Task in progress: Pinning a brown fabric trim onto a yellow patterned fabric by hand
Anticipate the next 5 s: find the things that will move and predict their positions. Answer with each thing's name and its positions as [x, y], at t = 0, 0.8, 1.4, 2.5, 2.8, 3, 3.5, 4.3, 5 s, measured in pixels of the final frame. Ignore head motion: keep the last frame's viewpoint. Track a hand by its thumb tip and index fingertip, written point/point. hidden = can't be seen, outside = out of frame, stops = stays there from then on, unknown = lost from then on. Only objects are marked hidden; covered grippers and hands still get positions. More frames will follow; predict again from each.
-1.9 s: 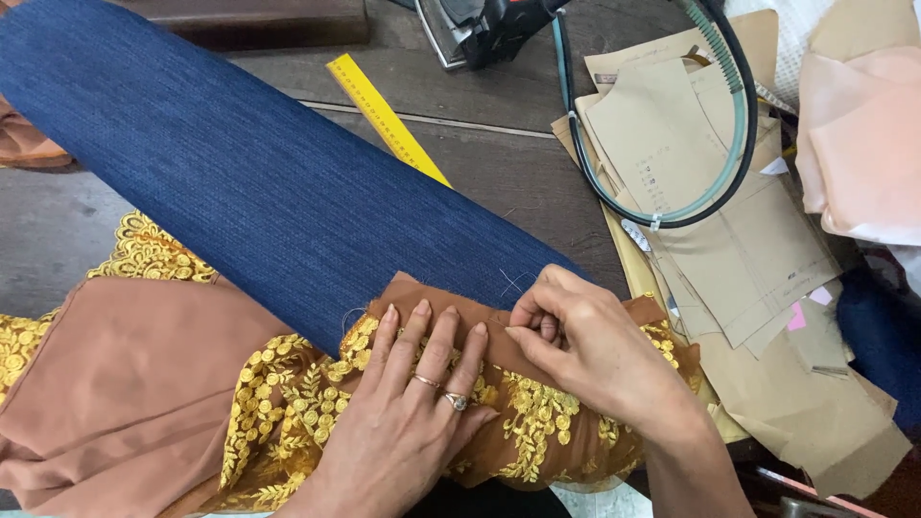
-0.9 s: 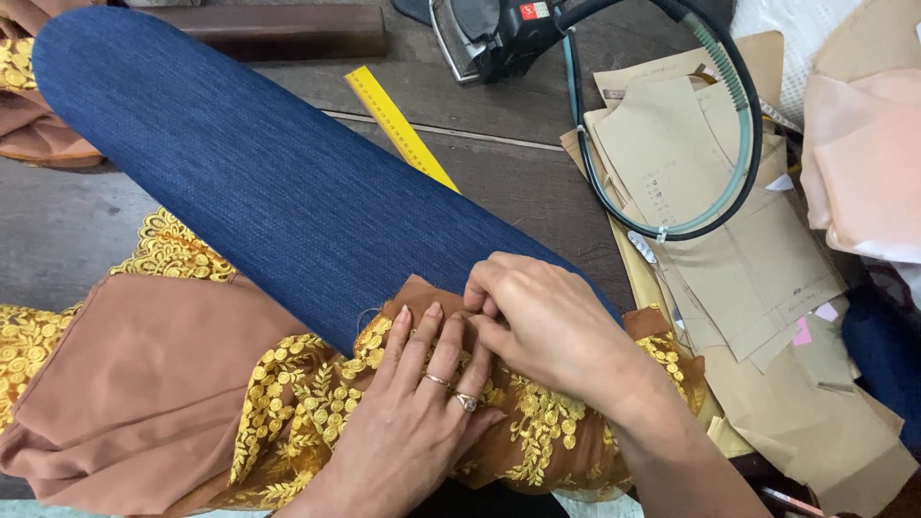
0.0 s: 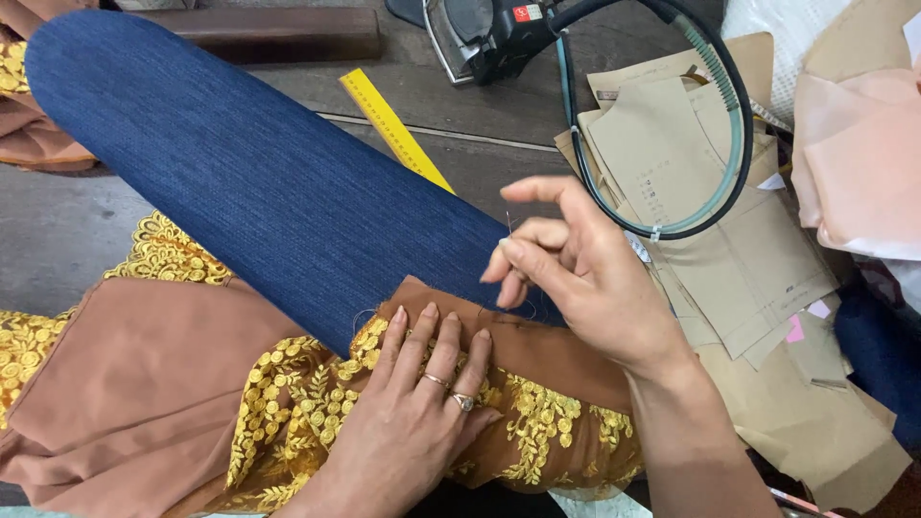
brown garment with yellow lace and brown trim: [468, 399] [469, 399] [469, 398] [448, 399] stops
sewing needle with thread: [508, 224] [675, 158] [722, 153] [495, 290] [495, 289] [497, 289] [501, 289] [441, 284] [447, 285]
left hand: [496, 414]/[480, 331] [496, 414]/[478, 333] [498, 415]/[481, 334] [453, 406]/[450, 329] [391, 338]/[406, 289] [398, 323]/[405, 295] [415, 306]/[393, 262] [382, 341]/[355, 336] [398, 335]/[379, 318]
right hand: [511, 248]/[505, 197] [666, 177]/[656, 182] [713, 175]/[701, 175] [500, 305]/[483, 314] [500, 298]/[484, 316] [501, 300]/[485, 314] [506, 302]/[490, 314] [446, 300]/[421, 298] [451, 302]/[429, 297]

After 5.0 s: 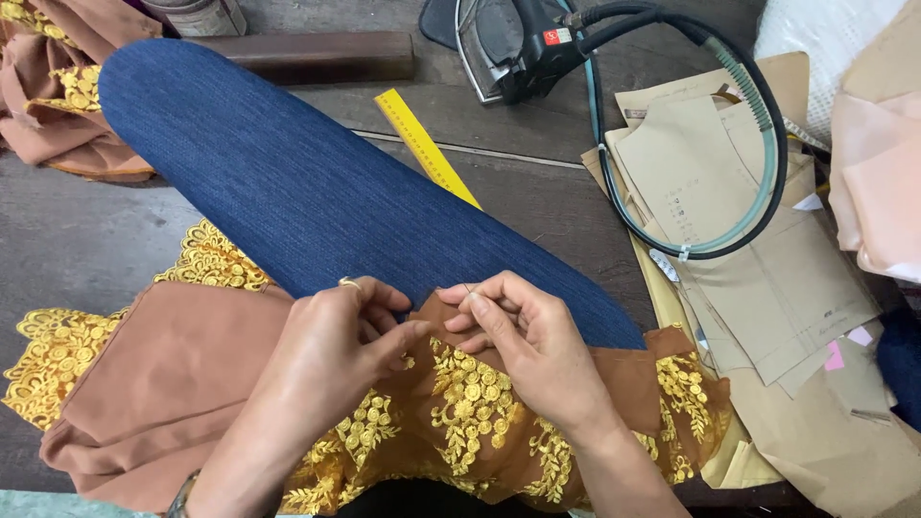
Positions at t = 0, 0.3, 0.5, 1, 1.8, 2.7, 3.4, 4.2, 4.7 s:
sewing needle with thread: [468, 289] [470, 289] [511, 280] [562, 290] [473, 300] [493, 243] [477, 236] [460, 241] [466, 281]
left hand: [419, 337]/[401, 321] [429, 328]/[411, 326] [430, 328]/[412, 331] [431, 322]/[398, 306] [423, 314]/[398, 299] [420, 316]/[413, 310] [421, 325]/[419, 318] [467, 298]/[471, 274] [459, 293]/[452, 307]
right hand: [471, 306]/[449, 301] [473, 306]/[451, 303] [513, 299]/[493, 293] [566, 304]/[551, 293] [480, 312]/[461, 314] [505, 271]/[501, 219] [480, 248]/[461, 243] [465, 250]/[451, 244] [480, 290]/[479, 293]

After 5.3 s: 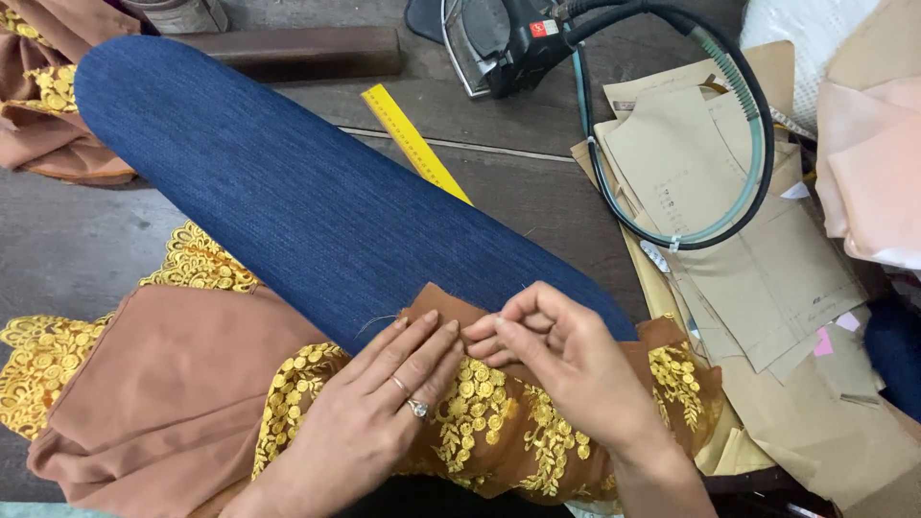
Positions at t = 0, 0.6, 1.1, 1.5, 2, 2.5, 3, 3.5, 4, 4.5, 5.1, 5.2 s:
sewing needle with thread: [495, 317] [504, 305] [563, 282] [509, 326] [507, 328] [504, 331] [489, 325] stops
left hand: [431, 406]/[461, 341] [431, 392]/[451, 343] [451, 353]/[449, 320] [447, 373]/[444, 314] [445, 382]/[450, 321] [439, 391]/[460, 323] [438, 397]/[467, 325] [437, 401]/[466, 327] [437, 402]/[466, 326] [437, 401]/[464, 327] stops
right hand: [502, 330]/[496, 333] [507, 321]/[503, 319] [570, 299]/[566, 282] [522, 341]/[519, 341] [644, 255]/[636, 256] [519, 341]/[510, 342] [508, 344]/[502, 342] [508, 349]/[499, 352] [507, 344]/[500, 350] [503, 343]/[503, 351] stops

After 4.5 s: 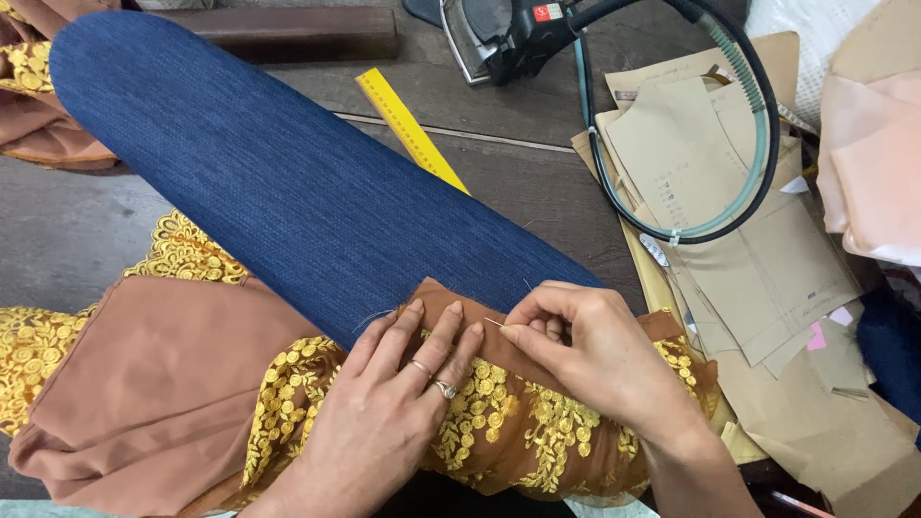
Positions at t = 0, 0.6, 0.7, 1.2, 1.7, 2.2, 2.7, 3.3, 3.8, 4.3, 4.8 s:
left hand: [444, 396]/[473, 322] [446, 395]/[467, 319] [446, 396]/[466, 321] [453, 390]/[468, 321] [448, 393]/[466, 324] [450, 393]/[468, 323] [458, 383]/[465, 317] [461, 382]/[465, 318] [457, 379]/[456, 316] stops

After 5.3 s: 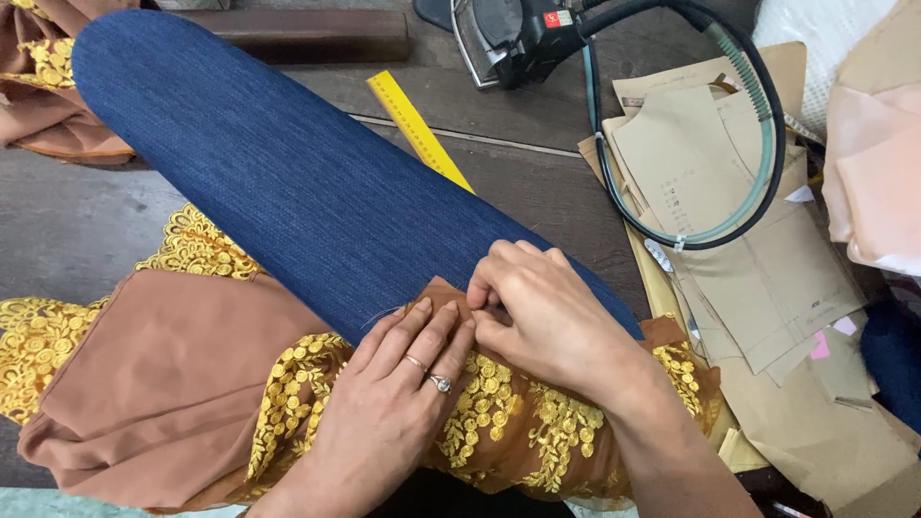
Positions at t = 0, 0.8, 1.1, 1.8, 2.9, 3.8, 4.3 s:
sewing needle with thread: [496, 293] [492, 235] [503, 237] [644, 166] [560, 287] [534, 327] [454, 288]
right hand: [485, 319]/[486, 322] [503, 242]/[501, 229] [513, 247]/[493, 246] [630, 184]/[605, 180] [568, 304]/[560, 295] [549, 337]/[540, 337] [460, 309]/[449, 307]

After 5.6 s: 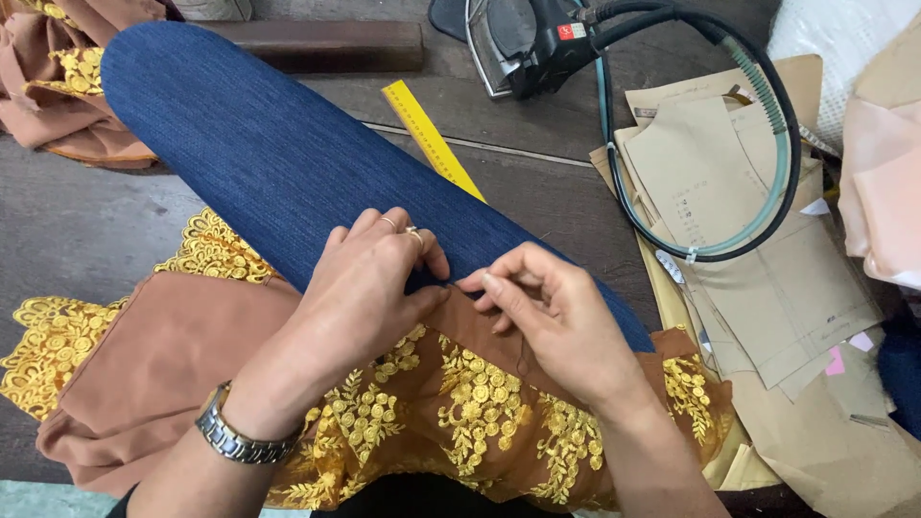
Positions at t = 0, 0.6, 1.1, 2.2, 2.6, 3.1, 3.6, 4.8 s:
brown garment with yellow lace and brown trim: [475, 399] [473, 400] [471, 406] [475, 409] [475, 408] [475, 410] [473, 411] [474, 420]
sewing needle with thread: [484, 272] [484, 262] [477, 275] [539, 266] [529, 319] [496, 337] [497, 344] [502, 360]
left hand: [430, 298]/[430, 280] [434, 302]/[429, 295] [430, 300]/[429, 285] [458, 326]/[460, 324] [459, 324]/[458, 327] [458, 322]/[461, 325] [457, 325]/[461, 328] [459, 335]/[463, 338]
right hand: [491, 288]/[480, 287] [489, 281]/[478, 280] [483, 282]/[475, 292] [553, 284]/[538, 273] [542, 335]/[538, 327] [522, 357]/[542, 362] [516, 362]/[534, 371] [520, 369]/[530, 372]

